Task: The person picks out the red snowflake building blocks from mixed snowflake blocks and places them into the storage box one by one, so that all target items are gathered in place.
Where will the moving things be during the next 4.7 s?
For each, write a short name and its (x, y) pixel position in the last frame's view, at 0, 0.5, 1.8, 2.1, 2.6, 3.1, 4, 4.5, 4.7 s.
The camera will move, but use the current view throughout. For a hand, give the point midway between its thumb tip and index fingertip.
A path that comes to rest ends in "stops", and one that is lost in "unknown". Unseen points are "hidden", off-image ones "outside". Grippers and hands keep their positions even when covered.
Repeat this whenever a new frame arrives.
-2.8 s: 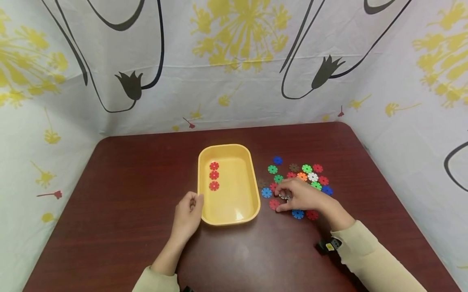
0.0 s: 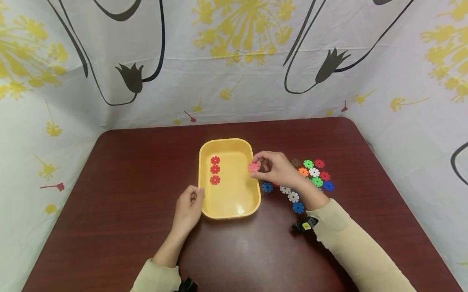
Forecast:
red snowflake block: (254, 167) (240, 170) (216, 182) (215, 187) stops
right hand: (256, 170) (242, 173) (219, 187) (218, 190) (219, 177) (239, 161) (271, 164) (277, 175) (278, 180)

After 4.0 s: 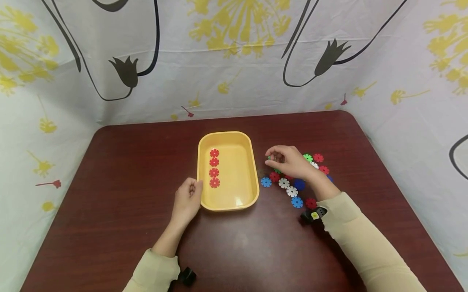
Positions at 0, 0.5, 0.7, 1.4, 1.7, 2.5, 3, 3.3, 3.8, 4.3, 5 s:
red snowflake block: (274, 176) (274, 176) (274, 176) (274, 177) (274, 177) (274, 176) (275, 176) (275, 176) (273, 167) (271, 160) (257, 159)
right hand: (270, 160) (275, 170) (277, 175) (278, 179) (278, 178) (278, 178) (277, 177) (277, 180) (274, 171) (272, 163) (258, 163)

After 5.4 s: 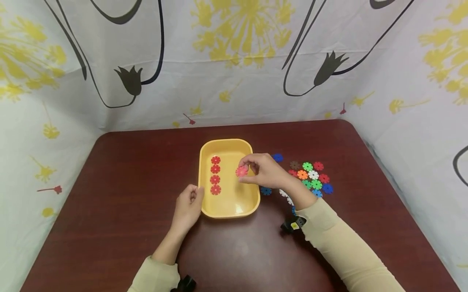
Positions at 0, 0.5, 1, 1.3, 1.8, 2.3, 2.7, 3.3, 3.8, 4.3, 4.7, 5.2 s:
red snowflake block: (242, 171) (227, 180) (220, 187) (216, 189) (215, 196) (216, 201) stops
right hand: (243, 175) (229, 185) (222, 191) (218, 193) (218, 201) (221, 182) (237, 167) (262, 158) (276, 156) (288, 158) (293, 165) (293, 170)

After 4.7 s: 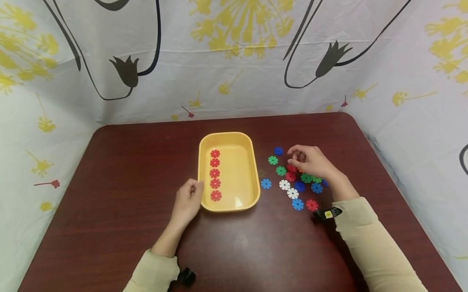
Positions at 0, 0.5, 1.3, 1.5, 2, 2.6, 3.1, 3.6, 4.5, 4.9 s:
red snowflake block: (292, 168) (287, 164) (288, 165) (287, 165) (289, 163) (289, 161) (287, 156) (284, 150) (263, 145) (256, 144)
right hand: (293, 159) (293, 164) (292, 167) (292, 167) (292, 165) (290, 164) (287, 158) (284, 153) (265, 147) (256, 146)

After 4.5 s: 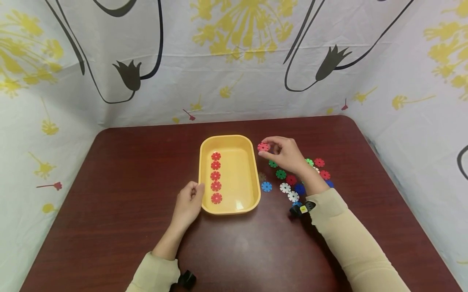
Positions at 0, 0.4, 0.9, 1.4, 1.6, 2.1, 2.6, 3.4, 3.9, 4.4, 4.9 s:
red snowflake block: (263, 147) (256, 147) (245, 147) (236, 145) (236, 144) (232, 143) (229, 143) (228, 155) stops
right hand: (265, 149) (257, 149) (246, 149) (237, 148) (237, 146) (233, 145) (231, 144) (235, 142) (249, 144) (262, 147) (273, 154)

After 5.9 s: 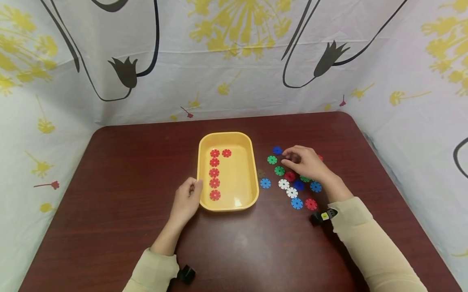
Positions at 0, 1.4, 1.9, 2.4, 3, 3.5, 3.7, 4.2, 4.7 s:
red snowflake block: (290, 176) (289, 170) (290, 169) (290, 167) (279, 152) (262, 150) (255, 149) (244, 149) (237, 147)
right hand: (287, 160) (293, 172) (291, 172) (291, 171) (280, 155) (263, 152) (256, 152) (244, 151) (238, 149)

